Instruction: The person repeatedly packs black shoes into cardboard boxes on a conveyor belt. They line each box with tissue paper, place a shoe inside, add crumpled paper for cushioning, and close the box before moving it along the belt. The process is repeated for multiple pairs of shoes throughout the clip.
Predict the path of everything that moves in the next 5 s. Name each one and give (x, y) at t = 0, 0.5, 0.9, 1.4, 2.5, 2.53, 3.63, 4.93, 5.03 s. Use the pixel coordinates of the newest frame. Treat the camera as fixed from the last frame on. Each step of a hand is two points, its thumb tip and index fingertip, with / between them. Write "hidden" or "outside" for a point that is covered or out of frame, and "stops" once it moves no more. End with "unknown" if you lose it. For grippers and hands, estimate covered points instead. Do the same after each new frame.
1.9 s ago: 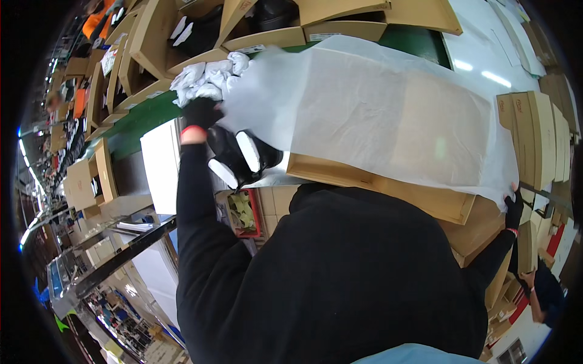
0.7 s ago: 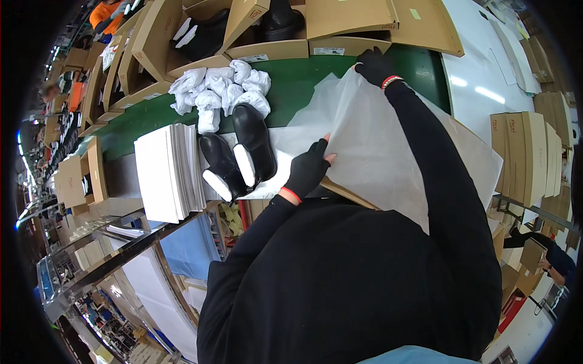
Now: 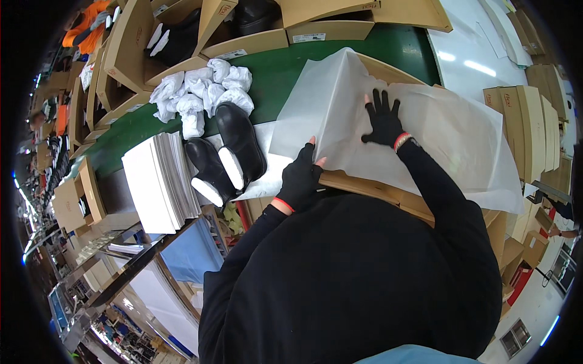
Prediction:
translucent tissue paper sheet: (401, 136) (387, 132) (380, 127) (387, 187) (397, 144) (395, 143) (413, 143) stops
brown cardboard shoe box: (387, 168) (374, 148) (374, 148) (374, 148) (379, 150) (377, 149) (371, 129) stops
black ankle boot: (210, 171) (210, 171) (189, 185) (216, 171) (351, 111) (351, 111) (351, 111) (335, 113) (334, 117)
left hand: (323, 162)/(314, 139) (236, 211)/(195, 206) (171, 200)/(171, 197) (145, 146)/(163, 128) (316, 168)/(309, 140) (309, 163)/(302, 134) (341, 177)/(343, 164) (322, 164)/(327, 157) (323, 168)/(326, 164)
right hand: (365, 141)/(369, 94) (356, 159)/(367, 111) (371, 167)/(372, 157) (284, 151)/(258, 129) (374, 146)/(387, 127) (386, 153)/(400, 132) (353, 160)/(338, 124) (352, 120)/(348, 89) (352, 124)/(348, 90)

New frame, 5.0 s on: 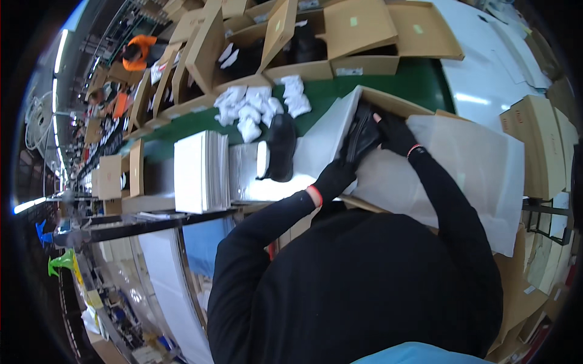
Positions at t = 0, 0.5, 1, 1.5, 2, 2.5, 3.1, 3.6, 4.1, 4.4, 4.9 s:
translucent tissue paper sheet: (433, 173) (428, 163) (435, 155) (427, 167) (411, 168) (428, 166) (435, 169) (453, 178) (438, 168) (438, 172) (429, 175)
black ankle boot: (279, 148) (279, 148) (279, 148) (279, 148) (279, 148) (279, 148) (279, 148) (279, 148) (279, 148) (267, 152) (360, 151)
white card sheet: (189, 173) (189, 173) (189, 173) (189, 173) (186, 175) (196, 169) (209, 111) (365, 148) (370, 151) (338, 120) (338, 120)
left hand: (350, 179)/(353, 176) (302, 147)/(296, 137) (399, 196)/(410, 190) (371, 209)/(374, 190) (211, 145)/(204, 143) (184, 176)/(168, 178) (182, 133)/(185, 122) (339, 139)/(340, 118) (347, 151)/(339, 119) (271, 160)/(259, 138) (344, 153)/(348, 140)
right hand: (381, 147)/(377, 115) (382, 157)/(378, 128) (321, 172)/(297, 135) (402, 178)/(401, 139) (385, 184)/(391, 148) (307, 172)/(313, 137) (364, 159)/(377, 130) (421, 178)/(449, 163) (427, 183)/(451, 167) (458, 189)/(486, 188) (439, 182)/(452, 184)

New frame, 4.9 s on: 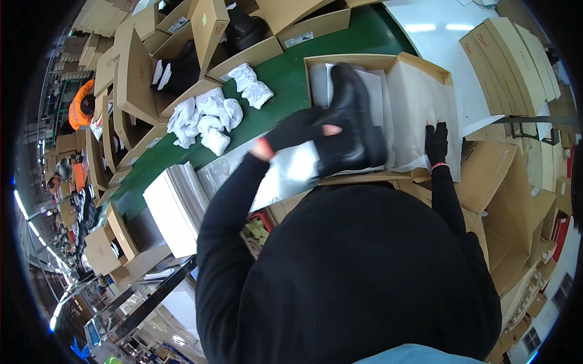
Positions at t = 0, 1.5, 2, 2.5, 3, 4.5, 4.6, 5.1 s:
translucent tissue paper sheet: (414, 118) (401, 124) (401, 124) (394, 130) (407, 120) (326, 134) (324, 132) (331, 123)
brown cardboard shoe box: (378, 118) (378, 118) (378, 118) (378, 118) (378, 118) (378, 118) (378, 118) (364, 125)
crumpled white paper wad: (258, 94) (294, 150) (324, 124) (349, 77) (343, 77) hidden hidden hidden
left hand: (335, 131)/(330, 114) (280, 157)/(279, 139) (311, 136)/(314, 112) (341, 87)/(338, 70) (280, 125)/(285, 105) (294, 173)/(287, 163) (291, 166)/(284, 154) (289, 163)/(282, 151)
right hand: (426, 123)/(439, 121) (301, 185)/(310, 129) (362, 150)/(384, 109) (440, 147)/(449, 141) (416, 119)/(405, 119) (286, 107)/(285, 86) (287, 105)/(284, 84) (455, 134)/(457, 133)

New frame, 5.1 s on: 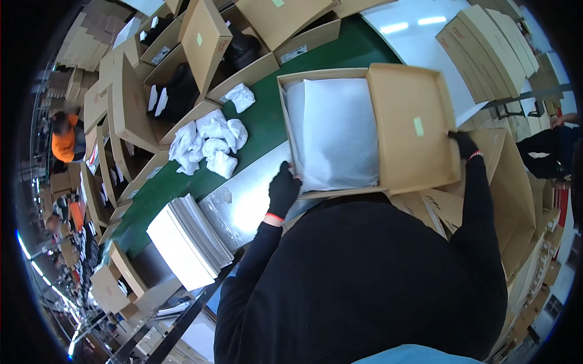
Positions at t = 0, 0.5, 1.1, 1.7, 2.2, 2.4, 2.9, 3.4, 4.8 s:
brown cardboard shoe box: (369, 130) (383, 135) (394, 119) (515, 49) (499, 44) stops
crumpled white paper wad: (240, 97) (240, 97) (240, 97) (240, 97) (240, 97) (240, 94) (239, 142) (239, 154) hidden
pile of crumpled paper wads: (208, 143) (208, 143) (208, 143) (208, 143) (208, 143) (208, 143) (179, 165) (187, 164) (187, 164)
brown cardboard shoe box: (310, 39) (310, 39) (310, 39) (310, 39) (310, 39) (310, 39) (308, 28) (340, 20) (375, 113)
left hand: (302, 177)/(293, 166) (308, 95)/(310, 102) (324, 123)/(323, 114) (347, 121)/(335, 111) (290, 119)/(274, 101) (272, 101)/(259, 91) (212, 168)/(206, 162) (249, 131)/(241, 123) (335, 129)/(316, 104)
right hand: (451, 126)/(452, 124) (385, 202)/(396, 167) (441, 170)/(429, 163) (540, 94)/(542, 89) (494, 23)/(502, 16) (430, 32)/(429, 12) (335, 48)/(332, 30) (361, 26)/(352, 18) (345, 171)/(338, 168)

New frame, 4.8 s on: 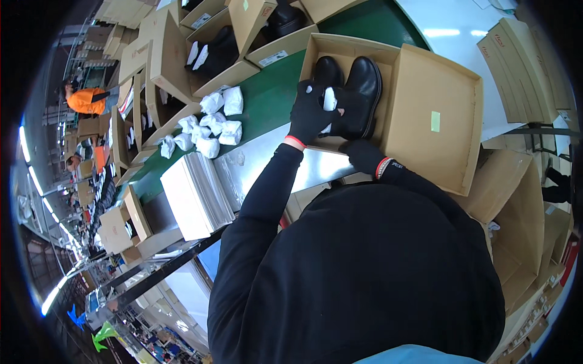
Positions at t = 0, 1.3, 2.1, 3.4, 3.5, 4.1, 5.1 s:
brown cardboard shoe box: (387, 105) (320, 97) (353, 105) (301, 138) (301, 138) (301, 138) (353, 130)
black ankle boot: (325, 86) (231, 175) stops
black ankle boot: (357, 98) (250, 161) stops
translucent tissue paper sheet: hidden (191, 304) (206, 317) (178, 283) (194, 259) (314, 101) (355, 101)
left hand: (340, 112)/(325, 86) (331, 154)/(331, 128) (191, 274)/(195, 277) (211, 218)/(205, 203) (225, 217)/(222, 201) (252, 116)/(230, 95) (311, 149)/(302, 130)
right hand: (349, 157)/(343, 152) (355, 111)/(351, 93) (367, 162)/(359, 152) (266, 145)/(269, 150) (272, 140)/(271, 137) (489, 55)/(493, 46) (396, 120)/(386, 76)

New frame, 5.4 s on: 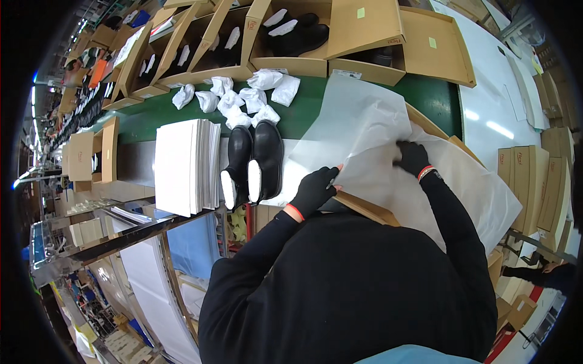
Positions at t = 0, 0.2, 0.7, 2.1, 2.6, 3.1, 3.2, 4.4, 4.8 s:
brown cardboard shoe box: (396, 182) (389, 183) (395, 179) (379, 181) (379, 181) (412, 188) (414, 190) (424, 194) (424, 194)
black ankle boot: (237, 167) (237, 167) (237, 167) (230, 169) (309, 180) (395, 169) (398, 164) (399, 155) (399, 155)
translucent tissue paper sheet: (396, 164) (389, 160) (392, 164) (383, 176) (383, 176) (418, 185) (421, 187) (445, 205) (445, 205)
crumpled white paper wad: (266, 116) (266, 116) (266, 116) (266, 116) (266, 116) (266, 116) (266, 116) (357, 185) (359, 214)
left hand: (339, 189)/(339, 166) (338, 193)/(338, 172) (336, 196)/(335, 171) (221, 193)/(207, 186) (288, 145)/(288, 139) (342, 190)/(350, 162) (342, 190)/(352, 163) (357, 182)/(359, 166) (368, 217)/(379, 195)
right hand: (395, 165)/(400, 140) (384, 101)/(391, 90) (391, 162)/(397, 132) (378, 187)/(377, 171) (326, 187)/(321, 157) (409, 160)/(398, 159) (412, 155)/(398, 153) (371, 209)/(386, 178) (374, 226)/(376, 196)

